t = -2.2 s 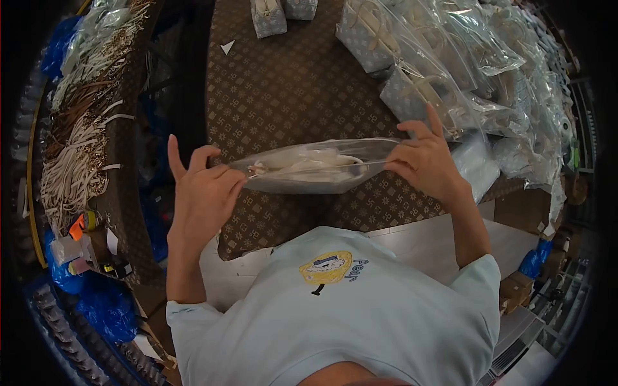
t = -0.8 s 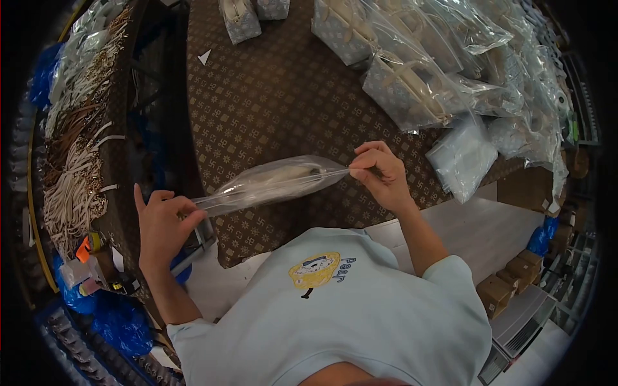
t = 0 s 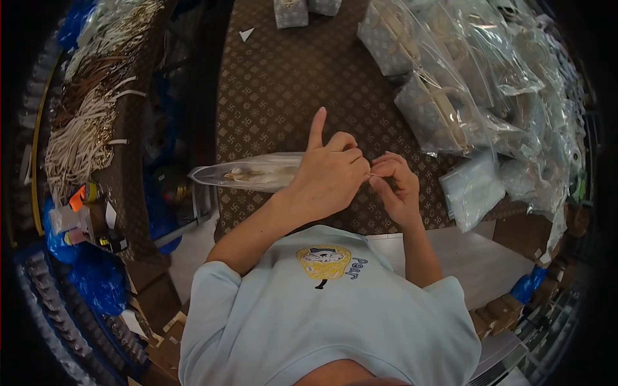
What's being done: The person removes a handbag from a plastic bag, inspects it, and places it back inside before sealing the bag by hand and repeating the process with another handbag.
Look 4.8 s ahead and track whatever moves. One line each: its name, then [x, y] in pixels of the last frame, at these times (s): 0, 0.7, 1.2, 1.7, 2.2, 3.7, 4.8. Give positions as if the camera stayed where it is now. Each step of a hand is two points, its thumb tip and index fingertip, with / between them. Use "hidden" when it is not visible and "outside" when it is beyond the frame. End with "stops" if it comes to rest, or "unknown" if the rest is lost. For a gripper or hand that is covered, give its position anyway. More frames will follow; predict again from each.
white patterned handbag: [261, 173] [305, 174] [303, 175] [300, 183] [297, 176] [365, 57] [365, 57]
clear plastic zip bag: [263, 171] [307, 170] [301, 160] [301, 174] [302, 171] [369, 51] [369, 51]
white patterned handbag: [291, 13] [291, 13] [291, 13] [291, 13] [291, 13] [298, 166] [329, 184]
left hand: [356, 173]/[355, 171] [254, 139]/[251, 123] [278, 154]/[262, 126] [276, 153]/[278, 146] [219, 113]/[220, 112] [288, 215]/[287, 201] [319, 177]/[313, 148]
right hand: [370, 180]/[374, 177] [398, 197]/[385, 196] [297, 136]/[277, 124] [301, 164]/[299, 159] [316, 170]/[322, 166] [338, 152]/[339, 146] [447, 170]/[450, 175]

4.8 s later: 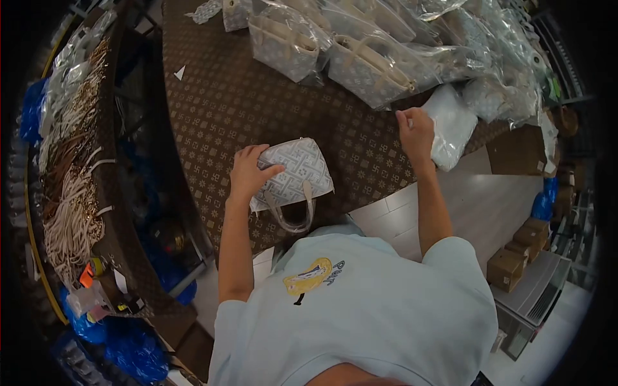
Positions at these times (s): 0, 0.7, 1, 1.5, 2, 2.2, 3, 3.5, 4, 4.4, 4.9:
white patterned handbag: [294, 174] [272, 187] stops
clear plastic zip bag: [439, 124] [299, 172] [299, 177] [269, 168] [277, 167] [280, 162] [266, 160] [260, 158] [257, 143] [237, 143] [237, 128]
left hand: [280, 169]/[265, 146] [258, 188]/[230, 140] [271, 159]/[270, 154] [251, 142]/[242, 119] [280, 149]/[271, 133] [289, 139]/[280, 130] [287, 189]/[285, 187] [279, 173]/[277, 171] [241, 191]/[241, 190] [186, 182]/[184, 178] [221, 185]/[222, 184]
right hand: [397, 112]/[403, 116] [339, 86]/[331, 93] [356, 104]/[344, 111] [308, 166]/[305, 178] [317, 179]/[315, 189] [311, 185]/[308, 191] [291, 175]/[296, 181] [289, 187]/[290, 192] [307, 153]/[310, 152] [298, 100]/[293, 99] [295, 123]/[291, 125]

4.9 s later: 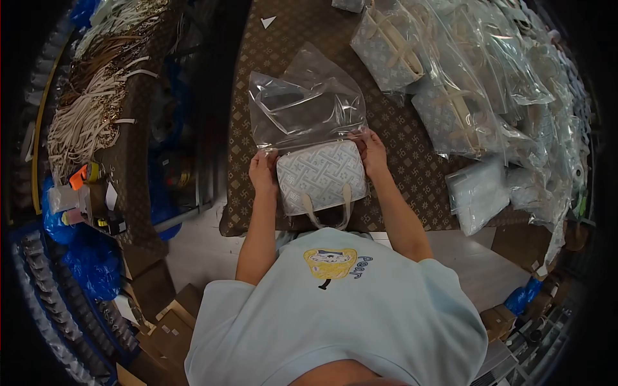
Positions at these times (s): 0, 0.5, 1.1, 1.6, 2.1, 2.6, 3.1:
white patterned handbag: [321, 177] [326, 181] [327, 177] [322, 173] [328, 187] [333, 203] [332, 204]
clear plastic zip bag: [307, 104] [320, 113] [319, 126] [327, 166] [337, 169] [340, 167] [336, 163]
left hand: [263, 151]/[264, 150] [276, 160]/[271, 158] [279, 169]/[279, 161] [263, 193]/[271, 176] [249, 174]/[264, 156] [292, 182]/[294, 160] [262, 165]/[261, 164]
right hand: [364, 128]/[359, 127] [374, 146]/[373, 140] [370, 162]/[365, 162] [396, 171]/[397, 187] [430, 163]/[430, 175] [405, 172]/[404, 149] [418, 155]/[420, 151]

